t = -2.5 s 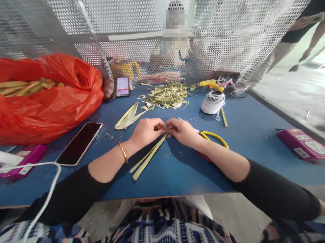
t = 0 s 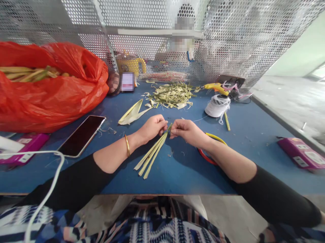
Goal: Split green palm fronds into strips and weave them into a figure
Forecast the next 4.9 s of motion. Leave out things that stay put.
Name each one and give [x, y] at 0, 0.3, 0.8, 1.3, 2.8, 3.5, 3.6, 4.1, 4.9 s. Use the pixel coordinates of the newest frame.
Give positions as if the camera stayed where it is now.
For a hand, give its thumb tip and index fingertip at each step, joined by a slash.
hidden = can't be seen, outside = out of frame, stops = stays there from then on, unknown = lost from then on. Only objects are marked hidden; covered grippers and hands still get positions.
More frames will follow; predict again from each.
left hand: [168, 122]/[165, 127] [168, 123]/[165, 127] [170, 123]/[165, 128] [175, 135]/[171, 135] [172, 129]/[168, 128] [172, 128]/[169, 127] [171, 129]/[168, 127] [168, 129]/[170, 129] [164, 127]/[167, 126]
right hand: [171, 132]/[174, 133] [172, 134]/[174, 135] [170, 133]/[173, 134] [171, 127]/[169, 127] [172, 129]/[169, 127] [171, 128]/[171, 129] [174, 126]/[170, 122] [174, 130]/[167, 126] [172, 131]/[166, 127]

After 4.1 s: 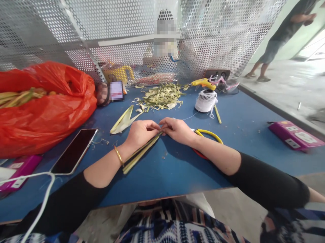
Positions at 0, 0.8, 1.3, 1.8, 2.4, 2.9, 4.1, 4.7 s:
bundle of green palm strips: [145, 150] [145, 153] [147, 152] [149, 151] [146, 148] [146, 150] [152, 143] [144, 133]
left hand: [159, 131]/[161, 131] [155, 130]/[159, 129] [159, 128]/[159, 131] [159, 126]/[159, 129] [152, 125]/[151, 130] [157, 124]/[154, 130] [168, 130]/[165, 132] [162, 122]/[152, 129]
right hand: [166, 131]/[159, 128] [164, 132]/[158, 129] [162, 132]/[160, 132] [165, 128]/[165, 130] [160, 133]/[163, 135] [165, 134]/[165, 137] [161, 122]/[164, 125] [156, 134]/[153, 140]

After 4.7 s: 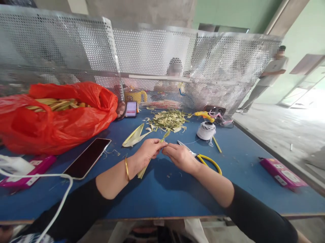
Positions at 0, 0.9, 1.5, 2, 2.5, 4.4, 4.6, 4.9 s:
bundle of green palm strips: [155, 150] [154, 127] [152, 123] [156, 125] [157, 127] [152, 162] [153, 163] [155, 162]
red and yellow scissors: [202, 160] [202, 157] [183, 143] [182, 147] [183, 146] [176, 161] stops
left hand: [172, 143]/[162, 148] [164, 125]/[157, 132] [158, 122]/[155, 129] [160, 125]/[158, 131] [160, 128]/[159, 134] [158, 140]/[164, 146] [159, 141]/[164, 145] [156, 138]/[167, 144]
right hand: [165, 153]/[161, 158] [198, 164]/[188, 151] [185, 129]/[171, 143] [184, 130]/[166, 143] [181, 130]/[169, 144] unknown

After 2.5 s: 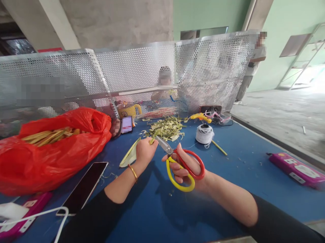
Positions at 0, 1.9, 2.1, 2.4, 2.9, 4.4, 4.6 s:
bundle of green palm strips: [151, 141] [151, 181] [152, 182] [153, 180] [157, 172] [155, 149] [157, 145]
red and yellow scissors: [177, 160] [172, 178] stops
left hand: [155, 141]/[154, 148] [155, 155]/[161, 160] [155, 155]/[161, 160] [152, 153]/[163, 158] [152, 152]/[162, 149] [161, 168]/[170, 168] [160, 164]/[165, 164]

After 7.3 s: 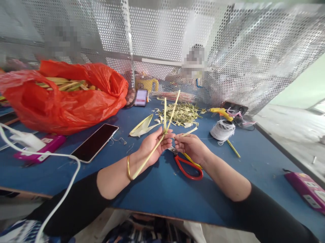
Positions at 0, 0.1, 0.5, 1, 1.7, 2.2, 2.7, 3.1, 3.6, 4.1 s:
bundle of green palm strips: [166, 132] [167, 133] [166, 133] [167, 136] [172, 152] [162, 136] [168, 140] [171, 139] [173, 137] [164, 131]
left hand: [162, 128]/[170, 131] [164, 129]/[171, 132] [167, 134]/[170, 131] [172, 137]/[174, 137] [179, 144]/[179, 152] [164, 132]/[168, 133] unknown
right hand: [173, 139]/[175, 139] [173, 139]/[175, 139] [174, 139]/[176, 138] [173, 137]/[177, 144] [175, 140]/[175, 144] [162, 158]/[165, 157] [167, 152]/[163, 154] [177, 132]/[178, 137] [178, 136]/[179, 140] [175, 143]/[171, 140]

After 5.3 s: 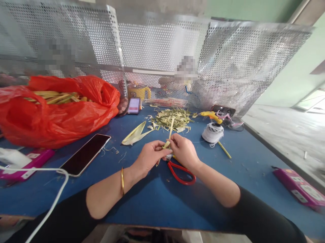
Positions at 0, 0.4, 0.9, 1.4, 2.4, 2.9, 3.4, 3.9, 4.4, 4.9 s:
bundle of green palm strips: [167, 144] [164, 143] [163, 142] [163, 143] [170, 160] [175, 166] [170, 153] [167, 149] [159, 140] [156, 143]
left hand: [175, 149]/[170, 149] [170, 147]/[168, 147] [168, 146]/[167, 146] [165, 147]/[166, 147] [171, 162]/[174, 164] [178, 176]/[181, 175] [176, 158]/[173, 163] [173, 153]/[171, 157] [168, 142]/[160, 148] [164, 138]/[165, 144]
right hand: [169, 140]/[172, 147] [168, 138]/[172, 143] [170, 138]/[167, 143] [173, 149]/[177, 159] [166, 148]/[172, 154] [179, 128]/[181, 134] [176, 131]/[174, 131] [171, 137]/[170, 136] [159, 157]/[158, 159] [152, 170]/[157, 173]

